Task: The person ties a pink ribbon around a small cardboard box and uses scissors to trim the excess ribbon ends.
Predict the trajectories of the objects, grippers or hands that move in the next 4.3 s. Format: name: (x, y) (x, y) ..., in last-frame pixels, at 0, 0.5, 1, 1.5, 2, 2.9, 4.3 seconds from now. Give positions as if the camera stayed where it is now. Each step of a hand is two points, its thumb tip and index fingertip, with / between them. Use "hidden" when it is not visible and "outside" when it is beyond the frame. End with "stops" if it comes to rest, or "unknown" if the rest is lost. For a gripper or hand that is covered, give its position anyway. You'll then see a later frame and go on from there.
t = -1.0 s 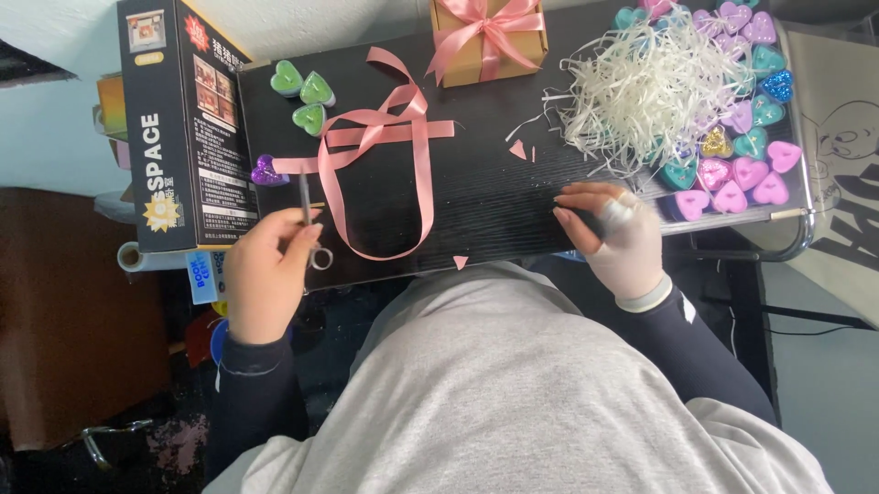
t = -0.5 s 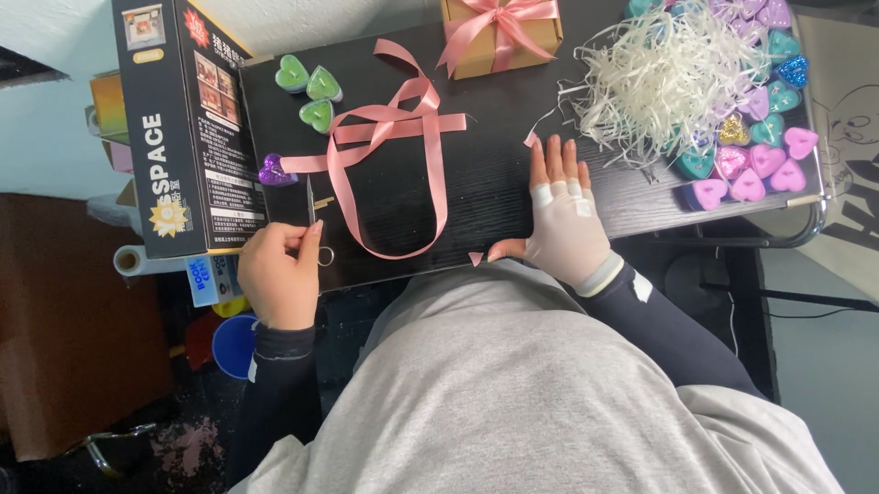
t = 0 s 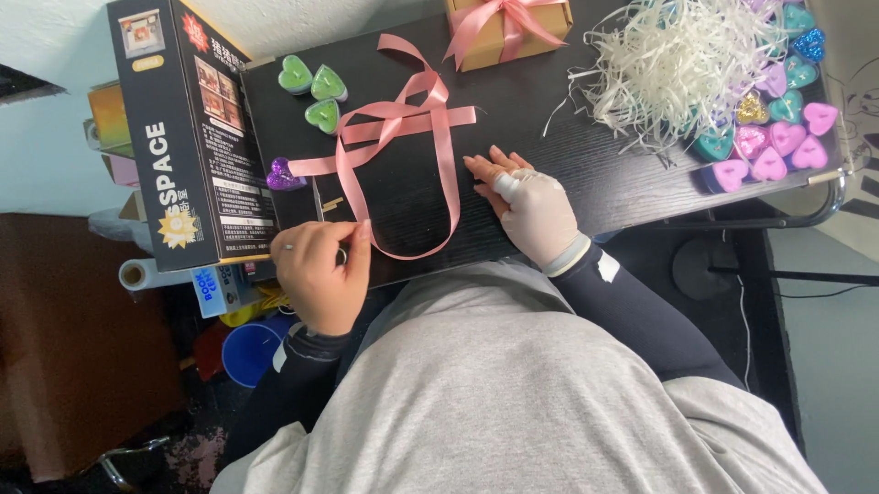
loose pink ribbon lengths: (401, 133) (409, 130) (408, 127) (428, 121) (434, 84) (344, 204) (742, 58)
pink triangular ribbon scrap: (514, 152) (490, 178) (488, 181) (486, 185) (477, 179) (377, 86) (406, 94)
left hand: (366, 224)/(355, 235) (450, 268)/(440, 231) (429, 224)/(420, 226) (428, 171)/(417, 166) (431, 125)/(424, 127) (359, 242)/(341, 249) (548, 225)/(548, 219)
right hand: (478, 194)/(473, 157) (518, 235)/(546, 165) (465, 272)/(483, 167) (504, 288)/(499, 200) (492, 281)/(486, 192) (404, 179)/(383, 90) (808, 69)/(809, 49)

